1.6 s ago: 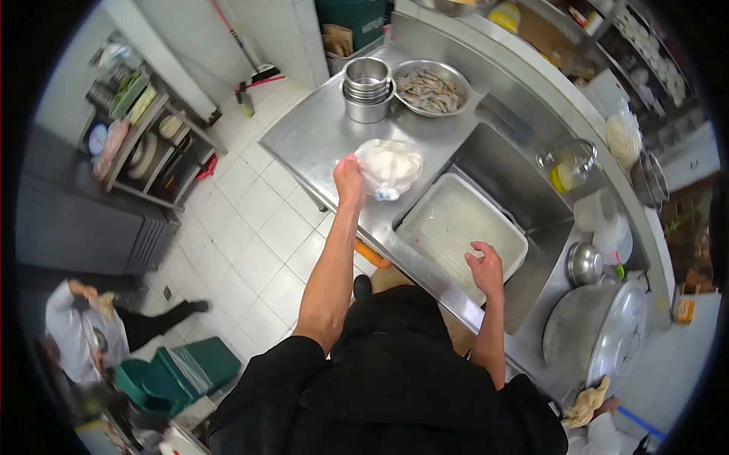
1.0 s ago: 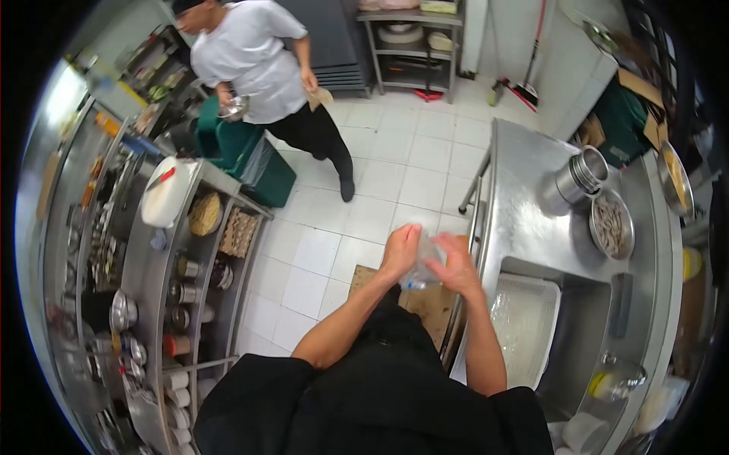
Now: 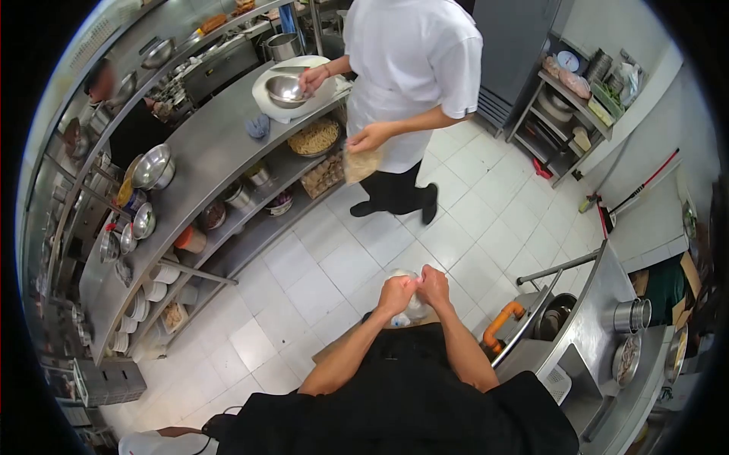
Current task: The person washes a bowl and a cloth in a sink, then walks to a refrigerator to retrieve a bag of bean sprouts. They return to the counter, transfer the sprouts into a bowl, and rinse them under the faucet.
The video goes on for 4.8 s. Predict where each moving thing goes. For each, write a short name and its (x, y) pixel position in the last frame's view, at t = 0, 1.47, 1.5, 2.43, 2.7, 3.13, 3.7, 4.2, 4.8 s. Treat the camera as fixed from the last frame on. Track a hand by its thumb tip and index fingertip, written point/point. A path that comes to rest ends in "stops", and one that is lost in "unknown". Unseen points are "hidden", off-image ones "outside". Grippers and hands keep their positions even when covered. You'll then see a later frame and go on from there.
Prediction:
clear plastic bag of white food: (407, 300) (356, 50) (345, 48) (315, 35) outside outside hidden hidden hidden
glass refrigerator door: hidden (379, 3) (379, 3) (379, 3) (379, 3) (379, 3) (379, 3) outside outside
left hand: (419, 280)/(406, 292) (344, 33)/(343, 34) (336, 29)/(335, 30) (318, 19)/(312, 20) outside (392, 14)/(391, 15) (362, 48)/(365, 49) (337, 34)/(338, 36) outside/(326, 0)
right hand: (418, 279)/(426, 279) (481, 116)/(481, 120) (483, 121)/(483, 124) (490, 94)/(490, 96) (450, 53)/(451, 55) outside outside outside outside

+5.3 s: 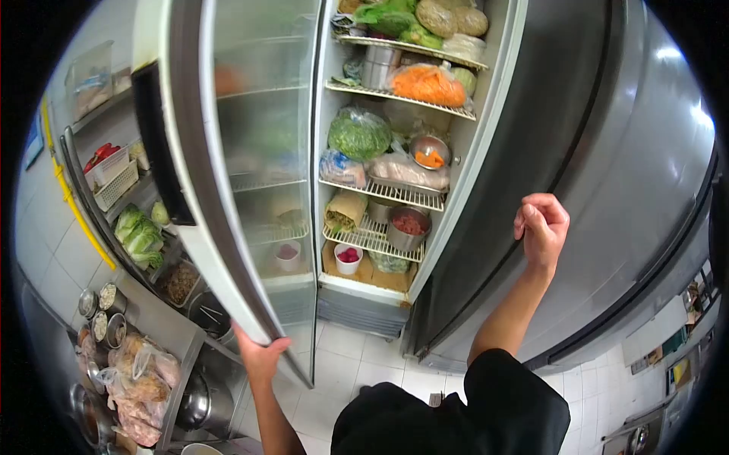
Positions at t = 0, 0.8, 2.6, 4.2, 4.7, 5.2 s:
glass refrigerator door: (239, 182) (199, 163) (264, 319) (200, 140) (198, 136) (197, 133)
bag of shredded carrots: (428, 85) (418, 85) (446, 78) (428, 85) stops
left hand: (293, 340)/(246, 309) (197, 307)/(170, 302) (189, 297)/(172, 294) (177, 307)/(162, 317) unknown
right hand: (527, 204)/(524, 200) (414, 79)/(408, 69) (444, 99)/(439, 80) (438, 26)/(445, 15) unknown

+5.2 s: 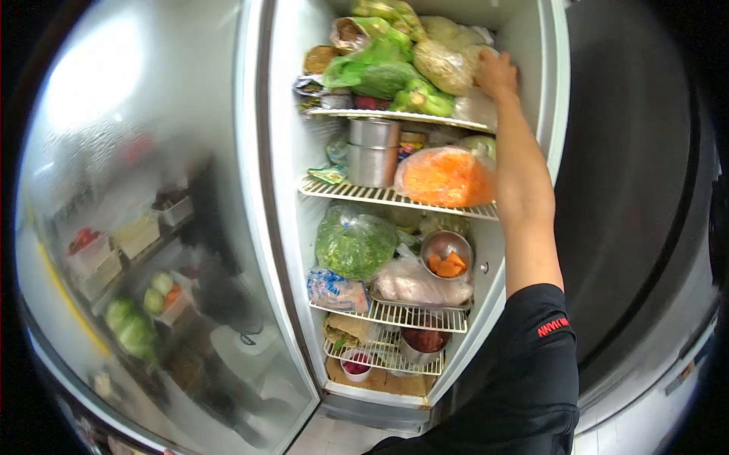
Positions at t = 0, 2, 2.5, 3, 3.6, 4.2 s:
glass refrigerator door: (160, 245) (161, 241) hidden hidden (169, 266) (195, 290)
bag of bean sprouts: (444, 65) (437, 61) hidden hidden (421, 392) outside
right hand: (482, 74)/(480, 61) (439, 61)/(448, 49) unknown

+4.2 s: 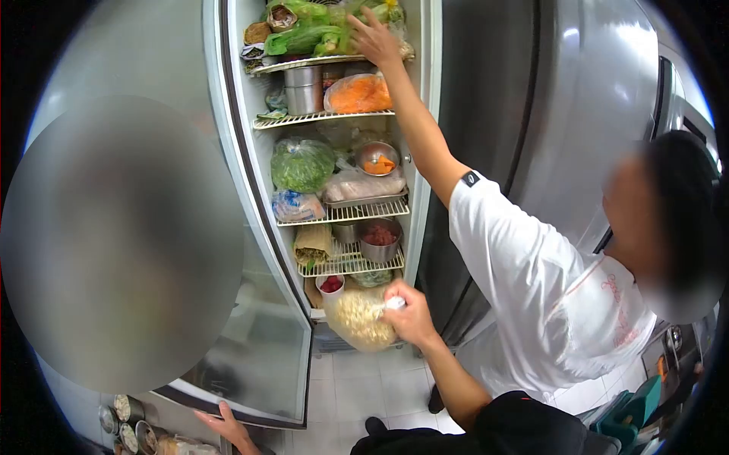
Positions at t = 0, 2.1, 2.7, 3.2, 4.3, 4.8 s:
bag of bean sprouts: (362, 317) outside outside (589, 387) (653, 347) (676, 342)
left hand: (217, 401)/(191, 405) outside outside/(433, 453) (514, 384)/(512, 385) (611, 325)/(611, 329) (666, 300)/(665, 302)
right hand: (382, 313)/(388, 304) outside outside (611, 386)/(609, 387) (665, 337)/(666, 338) (686, 332)/(687, 333)

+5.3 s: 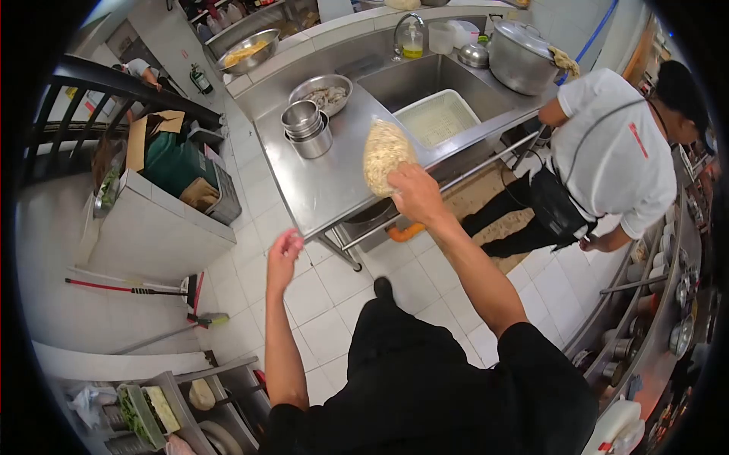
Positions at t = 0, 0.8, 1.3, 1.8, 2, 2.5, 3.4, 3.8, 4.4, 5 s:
stack of small steel cups: (302, 119) (305, 99) (267, 109) (269, 115) stops
round steel container: (312, 141) (312, 141) (312, 141) (337, 103) (413, 88) (434, 81) (430, 86) (411, 82) (474, 88) (486, 89)
left hand: (298, 242)/(297, 231) (289, 92)/(293, 83) (249, 108)/(247, 106) (314, 45)/(311, 41) (389, 38)/(390, 34) (403, 66)/(393, 58) (420, 63)/(423, 59) (404, 67)/(402, 71) (408, 53)/(408, 56) (411, 56)/(399, 48)
right hand: (402, 191)/(400, 189) (415, 142)/(414, 140) (391, 111)/(385, 110) (360, 89)/(362, 93) (431, 74)/(425, 87) (446, 82)/(450, 79) (423, 74)/(423, 77) (417, 56)/(419, 59) (496, 78)/(488, 81) (508, 81)/(500, 85)

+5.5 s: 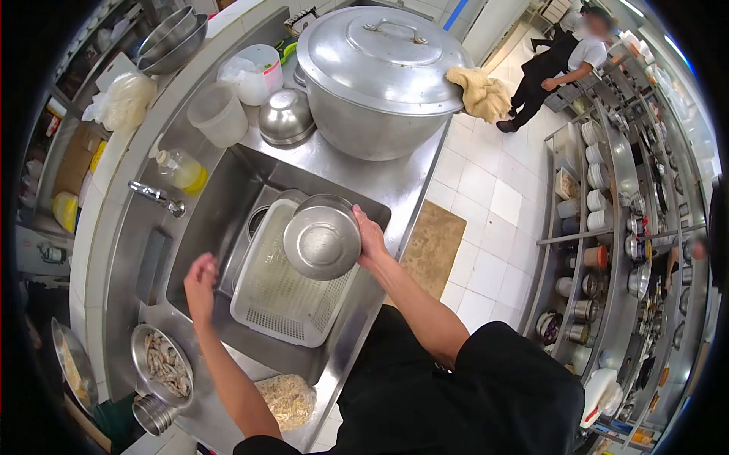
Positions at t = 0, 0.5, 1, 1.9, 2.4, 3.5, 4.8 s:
bag of bean sprouts: (285, 402) (275, 407) (242, 391) (240, 383) (220, 384) (220, 384) hidden
round steel container: (322, 238) (305, 293) (268, 360) (284, 427) (284, 427) (284, 427) hidden
left hand: (210, 265)/(209, 257) (276, 423)/(260, 414) (256, 404)/(227, 393) (232, 372)/(221, 356) (216, 432)/(200, 424) outside outside
right hand: (360, 205)/(345, 216) (339, 274)/(326, 281) (273, 394)/(284, 384) (274, 425)/(275, 418) (298, 404)/(293, 400) (407, 425)/(407, 420) outside

